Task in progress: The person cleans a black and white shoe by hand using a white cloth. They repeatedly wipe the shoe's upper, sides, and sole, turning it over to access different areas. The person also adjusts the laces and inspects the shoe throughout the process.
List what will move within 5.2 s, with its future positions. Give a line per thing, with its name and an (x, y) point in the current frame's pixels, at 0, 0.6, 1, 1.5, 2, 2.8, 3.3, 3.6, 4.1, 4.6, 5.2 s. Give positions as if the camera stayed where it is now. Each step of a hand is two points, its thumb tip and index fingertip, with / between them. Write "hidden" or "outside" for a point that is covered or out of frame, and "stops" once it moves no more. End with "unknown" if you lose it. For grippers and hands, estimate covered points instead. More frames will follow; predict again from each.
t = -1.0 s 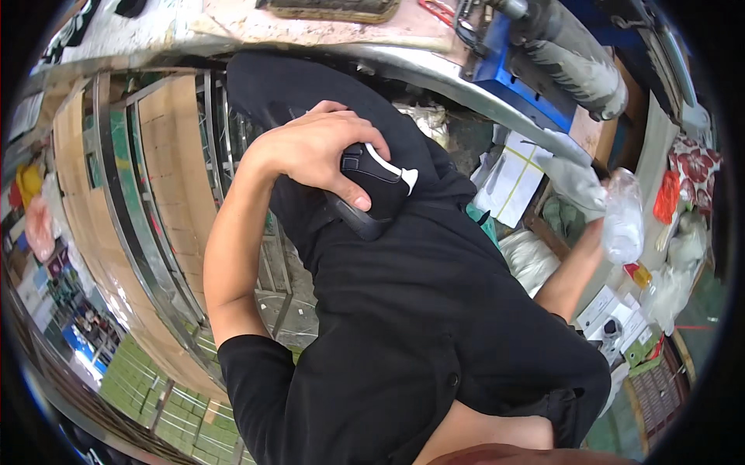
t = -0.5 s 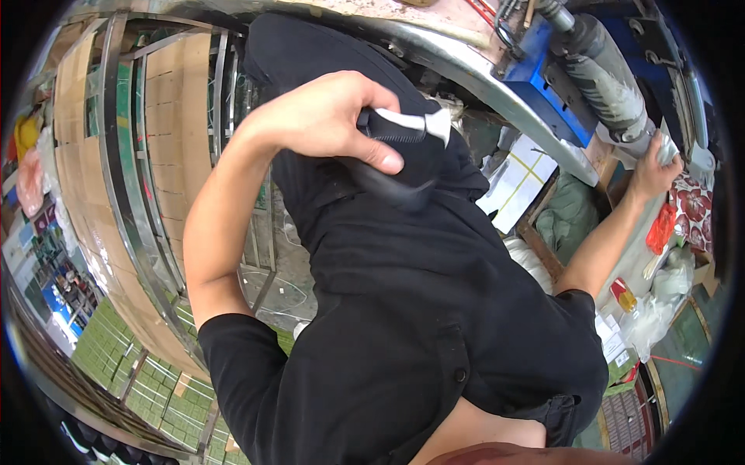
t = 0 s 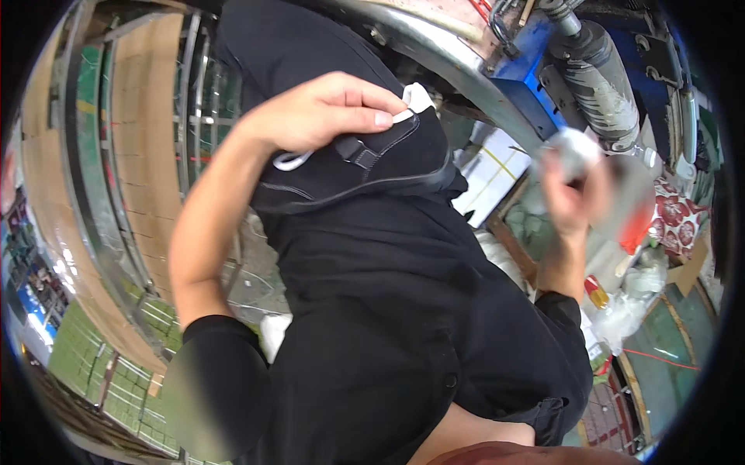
black and white shoe: (355, 160) (357, 179) (360, 178) (359, 181) (356, 179) (360, 170) stops
white cloth: (573, 151) (476, 145) (471, 125) (466, 119) (466, 116) (463, 96) (468, 94) (477, 110) (477, 108) (462, 88) (461, 85)
left hand: (391, 123)/(413, 120) (425, 157)/(442, 159) (426, 156)/(443, 160) (426, 157)/(445, 159) (423, 153)/(443, 157) (426, 143)/(439, 146) stops
right hand: (562, 156)/(583, 147) (487, 192)/(448, 170) (476, 175)/(456, 161) (470, 174)/(440, 163) (469, 175)/(441, 161) (478, 146)/(449, 137) (479, 156)/(447, 141) (481, 120)/(448, 108) (479, 129)/(455, 121) stops

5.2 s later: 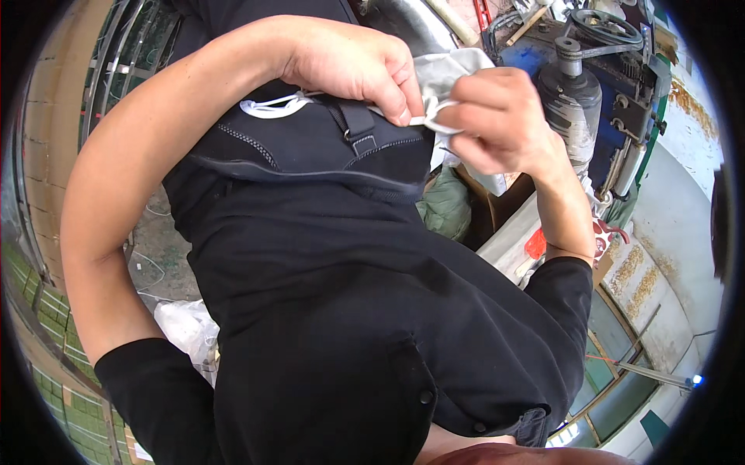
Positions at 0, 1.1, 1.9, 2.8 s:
black and white shoe: (317, 144) (315, 126) outside outside
white cloth: (445, 79) (556, 26) outside outside
left hand: (400, 128)/(404, 138) (373, 80)/(396, 84) unknown

